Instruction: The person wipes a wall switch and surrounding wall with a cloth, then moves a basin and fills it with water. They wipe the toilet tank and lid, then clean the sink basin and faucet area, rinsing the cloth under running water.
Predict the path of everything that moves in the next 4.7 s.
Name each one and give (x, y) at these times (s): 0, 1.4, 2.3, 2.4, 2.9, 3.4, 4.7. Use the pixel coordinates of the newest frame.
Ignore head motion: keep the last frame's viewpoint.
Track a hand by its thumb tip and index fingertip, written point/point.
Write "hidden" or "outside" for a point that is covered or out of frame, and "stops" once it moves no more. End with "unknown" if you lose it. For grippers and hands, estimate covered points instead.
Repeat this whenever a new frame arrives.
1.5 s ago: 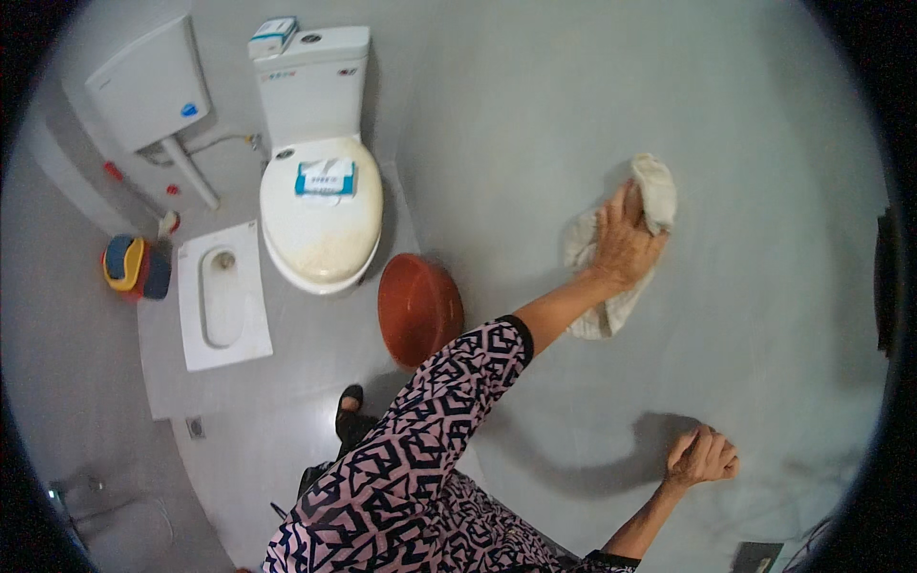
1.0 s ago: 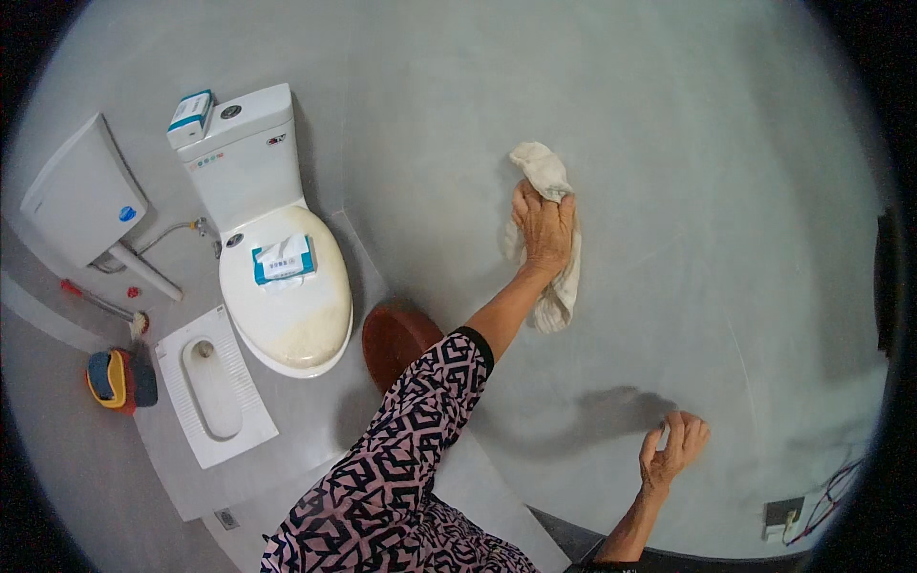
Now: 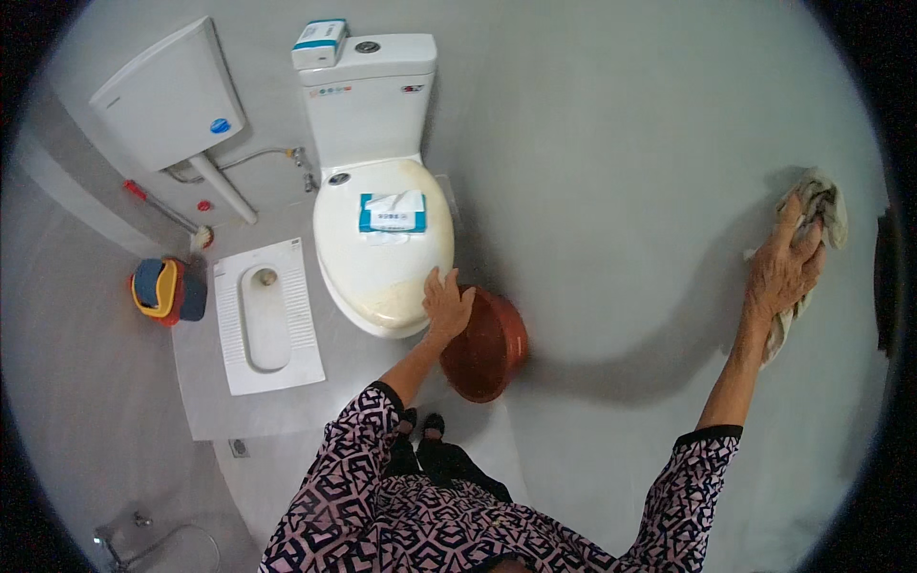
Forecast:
off-white cleaning cloth: (805, 236) (597, 293) (600, 374) (604, 401) (658, 424) hidden (412, 471)
red-orange plastic basin: (483, 345) (483, 345) (480, 399) (471, 417) (334, 508) (249, 551) (219, 536)
left hand: (474, 295)/(457, 274) (474, 364)/(459, 335) (523, 413)/(517, 406) (506, 424)/(501, 415) (378, 513)/(371, 504) (291, 553)/(286, 549) (253, 522)/(250, 520)
right hand: (790, 234)/(798, 196) (597, 306)/(593, 284) (614, 394)/(608, 383) (612, 408)/(609, 400) (651, 431)/(633, 416) (550, 474)/(554, 464) (418, 477)/(428, 474)

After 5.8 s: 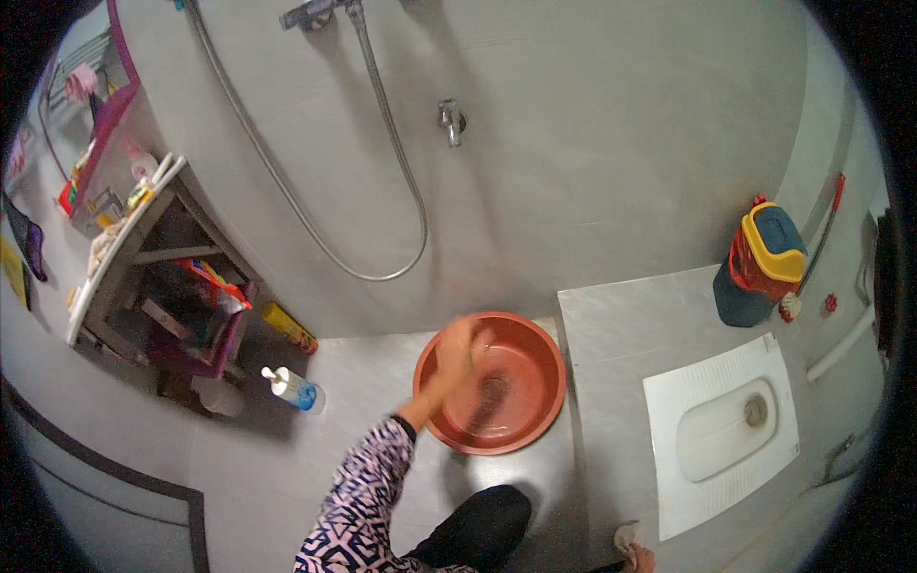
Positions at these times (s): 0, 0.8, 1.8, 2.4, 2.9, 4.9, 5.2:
off-white cleaning cloth: (628, 541) (631, 539) (627, 538) (629, 542) (653, 572) hidden hidden
small chrome tap handle: (450, 115) (452, 112) (456, 103) (426, 105) (403, 107) (448, 127) (445, 119)
left hand: (483, 338)/(477, 326) (461, 112)/(443, 123) (463, 97)/(456, 87) (452, 434)/(444, 438) (490, 420)/(499, 428) (470, 130)/(443, 151) (461, 127)/(444, 143)
right hand: (630, 561)/(634, 543) (625, 552)/(636, 532) (622, 547)/(630, 529) (632, 559)/(638, 539) outside/(662, 570) unknown

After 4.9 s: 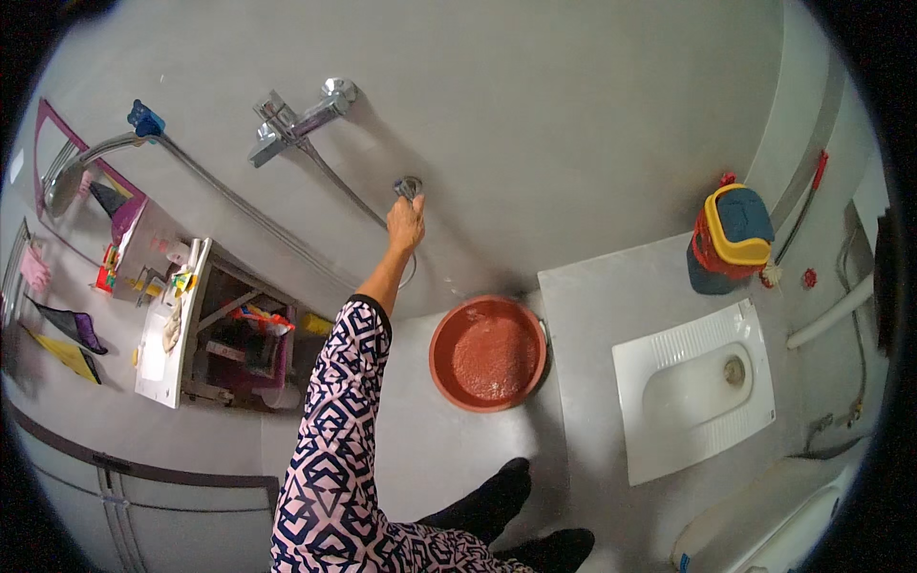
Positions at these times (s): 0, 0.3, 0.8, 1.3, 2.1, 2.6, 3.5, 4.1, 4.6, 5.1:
left hand: (423, 195)/(408, 210) (416, 193)/(407, 204) (452, 238)/(431, 240) (575, 553)/(575, 541) outside outside outside outside outside outside/(684, 571)

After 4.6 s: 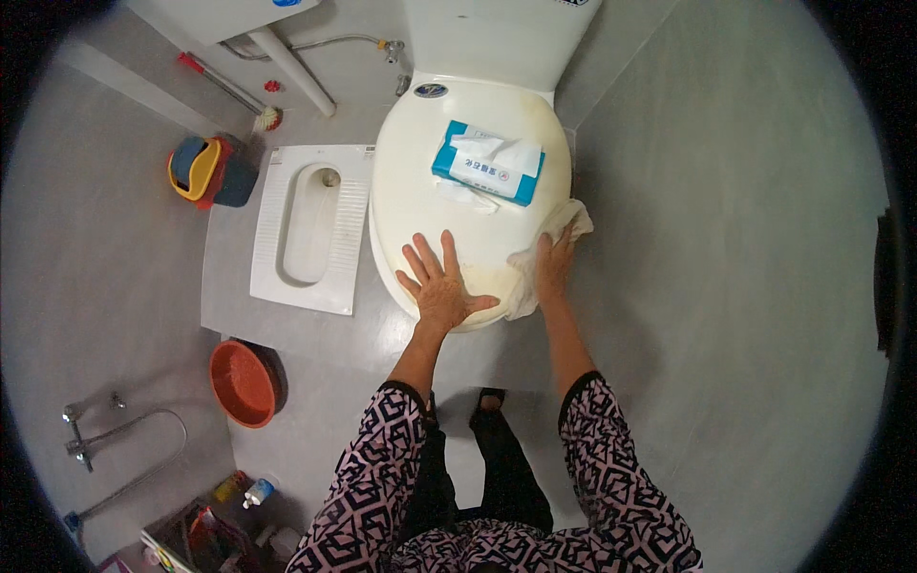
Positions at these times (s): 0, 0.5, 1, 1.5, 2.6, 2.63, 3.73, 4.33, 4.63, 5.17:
off-white cleaning cloth: (547, 251) (438, 248) (415, 202) (439, 282) (432, 211) (427, 202) (412, 164) (532, 233) (545, 218) (521, 83)
blue and white tissue pack: (489, 163) (489, 163) (489, 163) (489, 163) (489, 163) (489, 163) (489, 163) (489, 163) (513, 139) (502, 171)
left hand: (494, 299)/(442, 237) (412, 256)/(384, 261) (394, 282)/(414, 289) (409, 282)/(419, 294) (426, 251)/(436, 264) (428, 247)/(435, 260) (396, 202)/(434, 227) (477, 187)/(449, 129) (508, 173)/(513, 94) (494, 199)/(508, 132)
right hand: (543, 234)/(568, 219) (444, 272)/(434, 253) (399, 214)/(394, 202) (444, 295)/(433, 282) (429, 244)/(419, 225) (428, 232)/(418, 214) (413, 199)/(409, 167) (539, 260)/(539, 231) (553, 229)/(561, 203) (523, 89)/(511, 73)

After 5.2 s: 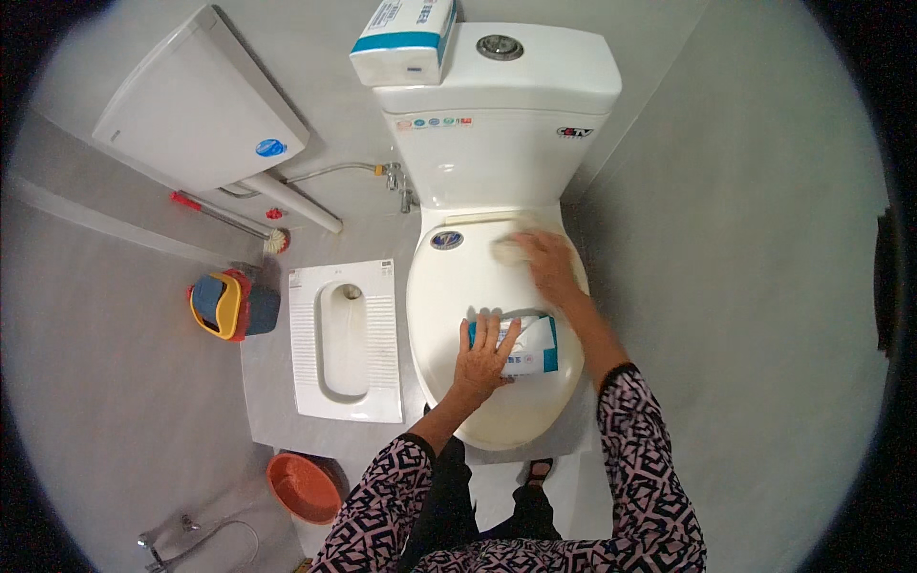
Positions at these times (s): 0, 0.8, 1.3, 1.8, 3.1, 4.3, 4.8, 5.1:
off-white cleaning cloth: (523, 255) (551, 263) (561, 282) (440, 295) (447, 259) (532, 288) (506, 411) (486, 399)
blue and white tissue pack: (513, 345) (505, 355) (503, 363) (498, 387) (393, 400) (430, 313) (454, 291) (452, 293)
left hand: (508, 382)/(516, 323) (503, 391)/(508, 333) (492, 392)/(500, 342) (488, 408)/(494, 364) (428, 398)/(385, 395) (447, 354)/(395, 323) (467, 340)/(421, 291) (412, 349)/(367, 332)
right hand: (526, 261)/(511, 245) (552, 287)/(556, 258) (556, 289)/(559, 263) (446, 291)/(431, 282) (456, 261)/(434, 257) (524, 287)/(550, 260) (489, 418)/(518, 399) (474, 415)/(477, 396)

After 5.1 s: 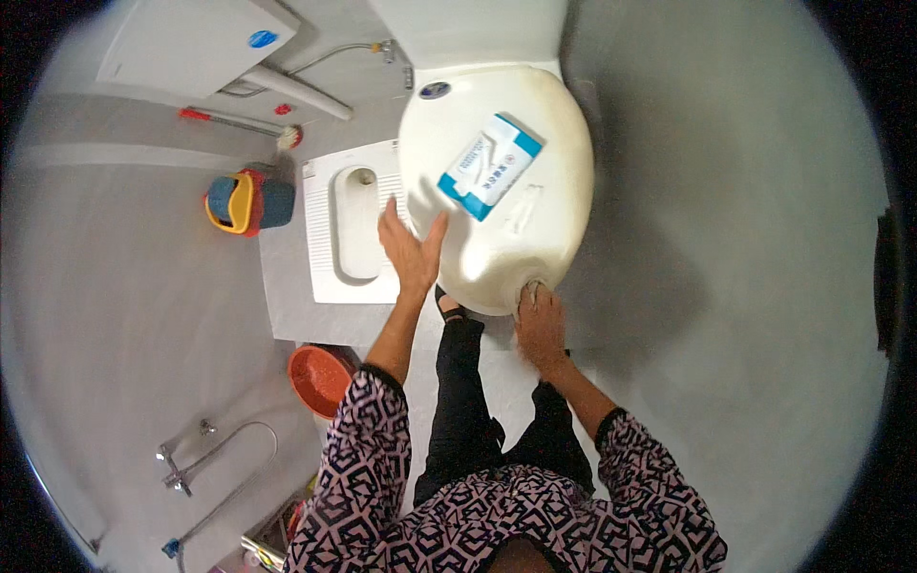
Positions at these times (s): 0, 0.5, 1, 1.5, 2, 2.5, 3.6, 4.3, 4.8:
off-white cleaning cloth: (530, 294) (433, 229) (459, 269) (577, 273) (521, 268) (485, 276) (453, 425) (416, 412) (309, 425)
small chrome tap handle: (206, 427) (206, 427) (206, 427) (206, 427) (206, 427) (206, 427) (172, 418) (179, 403) (179, 403)
left hand: (447, 222)/(392, 202) (454, 317)/(445, 311) (443, 328)/(433, 323) (453, 374)/(442, 368) (461, 387)/(451, 380) (388, 414)/(380, 408) (196, 400)/(191, 405) (199, 398)/(191, 406) (303, 419)/(317, 408)
right hand: (515, 313)/(519, 289) (424, 250)/(418, 238) (451, 286)/(442, 269) (563, 255)/(569, 244) (510, 260)/(531, 259) (481, 272)/(482, 257) (436, 420)/(442, 408) (406, 406)/(413, 395) (316, 445)/(306, 433)

